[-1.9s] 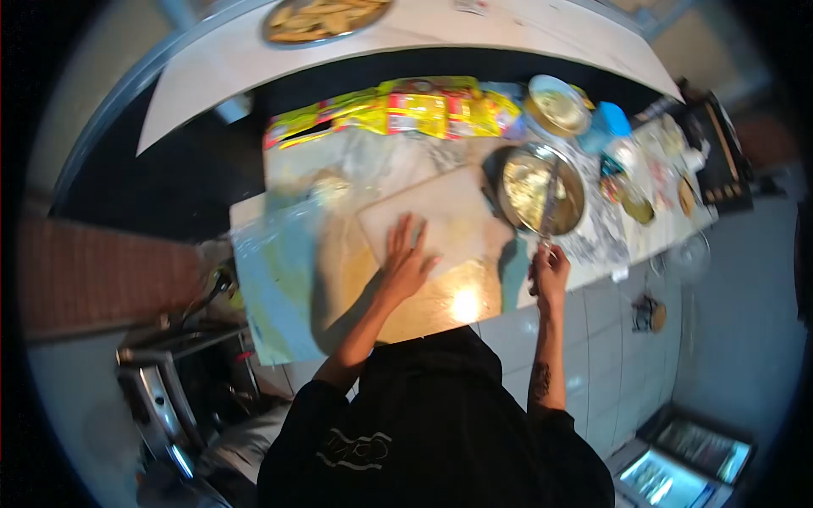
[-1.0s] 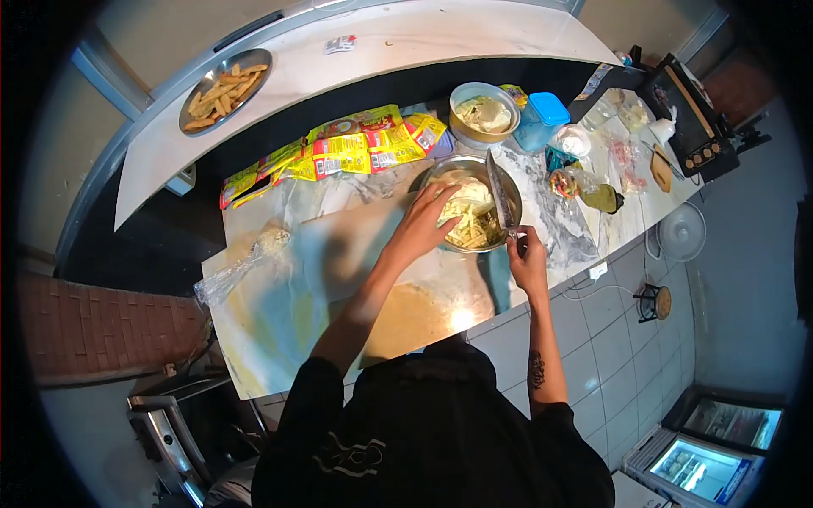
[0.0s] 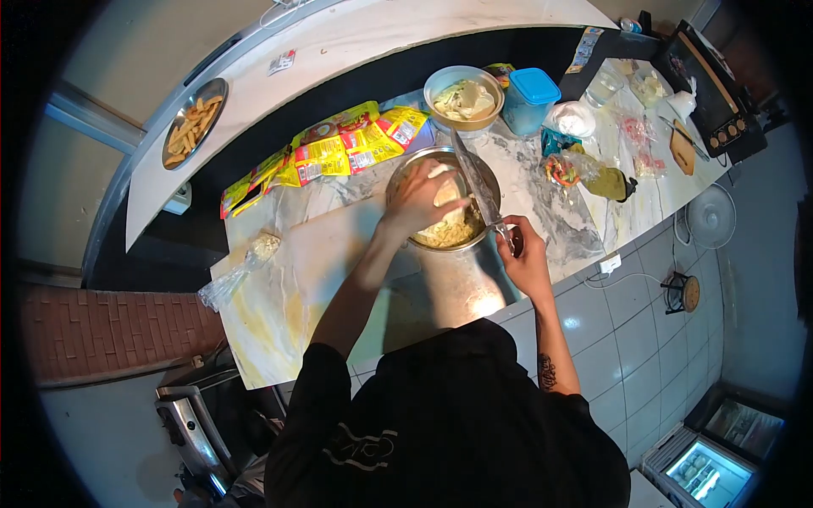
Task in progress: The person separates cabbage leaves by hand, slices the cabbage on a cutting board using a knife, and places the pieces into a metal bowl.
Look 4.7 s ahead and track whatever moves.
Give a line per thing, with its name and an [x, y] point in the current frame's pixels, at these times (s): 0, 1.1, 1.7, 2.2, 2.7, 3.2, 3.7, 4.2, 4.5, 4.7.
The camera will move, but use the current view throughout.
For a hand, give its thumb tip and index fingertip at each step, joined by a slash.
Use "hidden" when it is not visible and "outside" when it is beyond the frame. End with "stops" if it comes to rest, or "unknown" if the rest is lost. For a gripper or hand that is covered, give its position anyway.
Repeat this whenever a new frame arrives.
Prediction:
large kitchen knife: [483, 197] [475, 202] [486, 201] [485, 195] [481, 179] [460, 169] [454, 175] stops
pale cabbage chunk: [441, 188] [438, 189] [452, 198] [452, 207] [455, 214] [453, 217] [453, 222] [449, 226] stops
left hand: [456, 206]/[454, 173] [441, 203]/[425, 171] [454, 225]/[450, 169] [445, 234]/[455, 189] [441, 236]/[439, 216] [452, 226]/[438, 196] [440, 223]/[432, 199] [437, 231]/[434, 201] stops
right hand: [498, 237]/[504, 224] [489, 238]/[496, 229] [497, 240]/[504, 232] [497, 237]/[503, 230] [486, 221]/[497, 217] [457, 218]/[470, 197] [449, 225]/[465, 202] [445, 231]/[465, 205] stops

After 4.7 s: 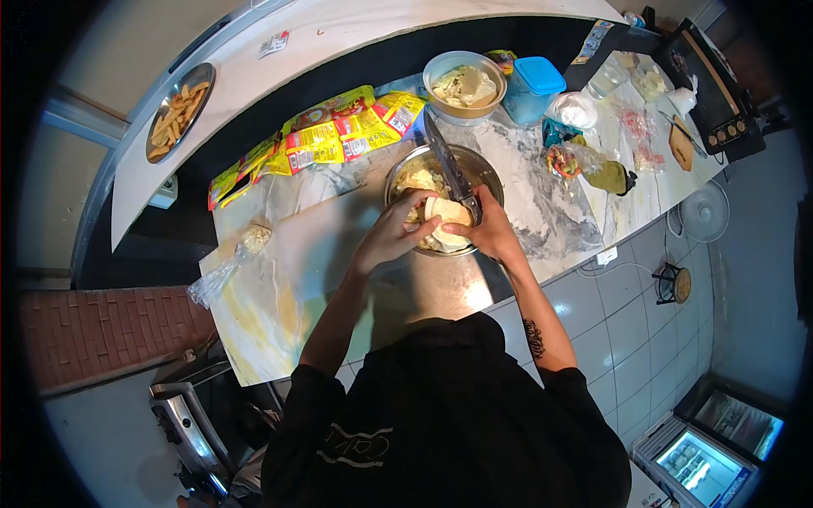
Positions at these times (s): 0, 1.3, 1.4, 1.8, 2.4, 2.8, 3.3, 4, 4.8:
large kitchen knife: [452, 169] [448, 165] [449, 166] [449, 164] [451, 161] [450, 161] [445, 160] [432, 162] [433, 161]
right hand: [443, 230]/[467, 192] [437, 226]/[466, 193] [438, 226]/[465, 192] [442, 224]/[467, 188] [446, 219]/[470, 184] [448, 217]/[469, 184] [447, 215]/[468, 181] [450, 218]/[462, 182] [455, 216]/[460, 179]

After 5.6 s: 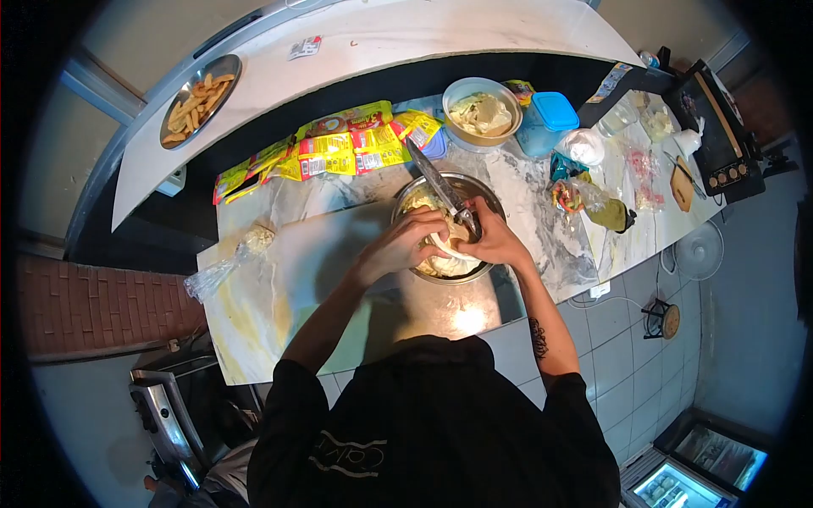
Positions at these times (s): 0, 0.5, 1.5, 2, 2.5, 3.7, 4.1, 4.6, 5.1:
right hand: [455, 245]/[468, 205] [455, 243]/[466, 202] [446, 248]/[467, 204] [439, 243]/[468, 206] [437, 240]/[467, 207] [444, 239]/[477, 198] [447, 240]/[477, 204] [457, 262]/[475, 213] [455, 252]/[474, 217]

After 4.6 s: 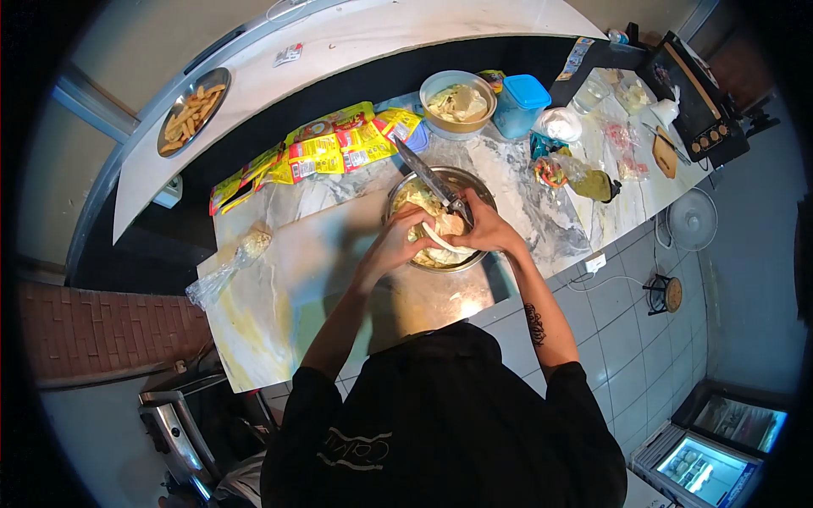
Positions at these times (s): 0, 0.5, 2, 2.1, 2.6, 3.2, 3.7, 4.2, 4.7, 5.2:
large kitchen knife: [433, 182] [435, 179] [433, 173] [432, 173] [428, 183] [443, 161] [462, 150] [464, 150] [479, 163] [470, 181]
pale cabbage chunk: [443, 230] [443, 225] [444, 229] [442, 227] [449, 230] [453, 224] [454, 216] [445, 213] [446, 218] [417, 211]
left hand: [435, 242]/[430, 223] [433, 246]/[426, 227] [431, 247]/[432, 232] [432, 243]/[429, 226] [436, 246]/[441, 234] [447, 240]/[438, 205] [446, 253]/[441, 222] [438, 236]/[428, 218] [434, 234]/[424, 206] [394, 207]/[391, 192]
right hand: [447, 239]/[460, 192] [445, 230]/[459, 197] [447, 226]/[457, 191] [445, 226]/[456, 189] [448, 236]/[456, 196] [454, 221]/[464, 184] [455, 219]/[483, 178] [444, 222]/[481, 185] [444, 222]/[481, 193] [482, 219]/[489, 205]

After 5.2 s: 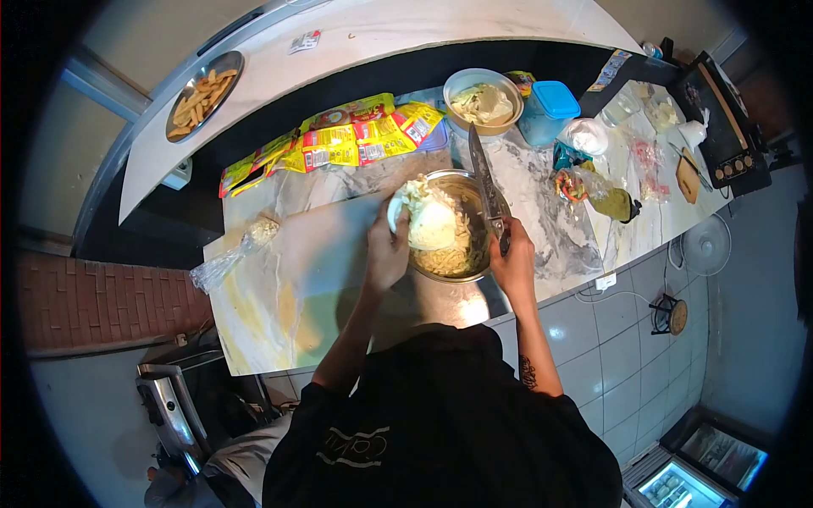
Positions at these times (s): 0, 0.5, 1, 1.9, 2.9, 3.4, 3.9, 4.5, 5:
large kitchen knife: [488, 188] [492, 111] [489, 99] [497, 109] stops
pale cabbage chunk: [429, 218] [437, 223] [435, 221] [470, 231] [463, 210] [458, 228] [455, 230] [452, 224] [454, 221]
left hand: [405, 212]/[404, 195] [414, 214]/[417, 201] [415, 209]/[411, 196] [447, 251]/[440, 210] [439, 231]/[442, 188] [436, 244]/[440, 193] [434, 251]/[440, 204] [429, 235]/[438, 203] [428, 226]/[431, 202]
right hand: [496, 232]/[505, 218] [505, 145]/[510, 137] [494, 128]/[510, 115] [465, 239]/[479, 228] [450, 225]/[476, 197] [449, 248]/[462, 226] [450, 248]/[476, 225] [439, 237]/[477, 225] [442, 237]/[480, 223]

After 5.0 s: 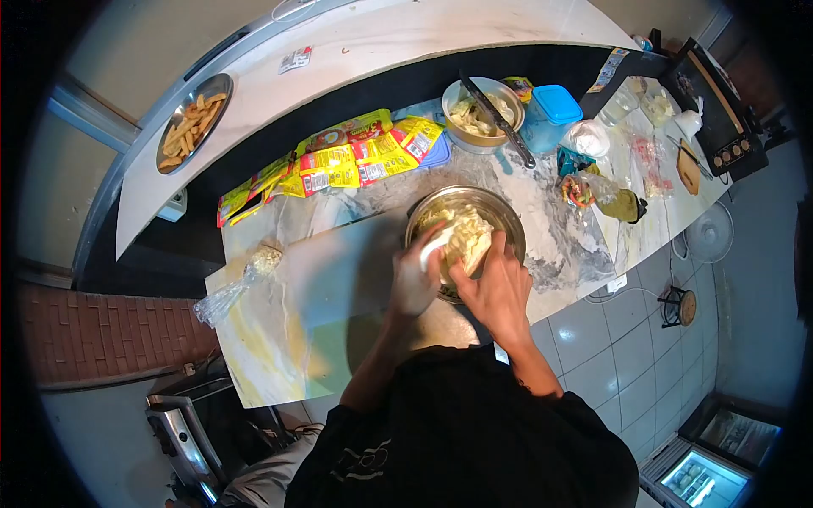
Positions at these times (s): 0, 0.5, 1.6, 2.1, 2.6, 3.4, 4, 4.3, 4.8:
large kitchen knife: [499, 118] [499, 118] [499, 118] [499, 118] [494, 113] [447, 196] [376, 272] [369, 274] [369, 275]
bunch of cabbage leaves: [436, 246] [426, 257] [389, 238] [350, 259] [353, 279] [345, 270] stops
left hand: [441, 249]/[442, 223] [425, 247]/[435, 223] [370, 235]/[373, 220] [333, 256]/[329, 230] [386, 280]/[357, 254] [350, 250]/[323, 247] [358, 268]/[346, 248] stops
right hand: [457, 260]/[495, 241] [471, 268]/[501, 244] [479, 253]/[496, 235] [500, 211]/[505, 193] [507, 144]/[520, 132] [479, 239]/[484, 232] [407, 324]/[412, 309] [395, 320]/[399, 304] [398, 336]/[400, 311]

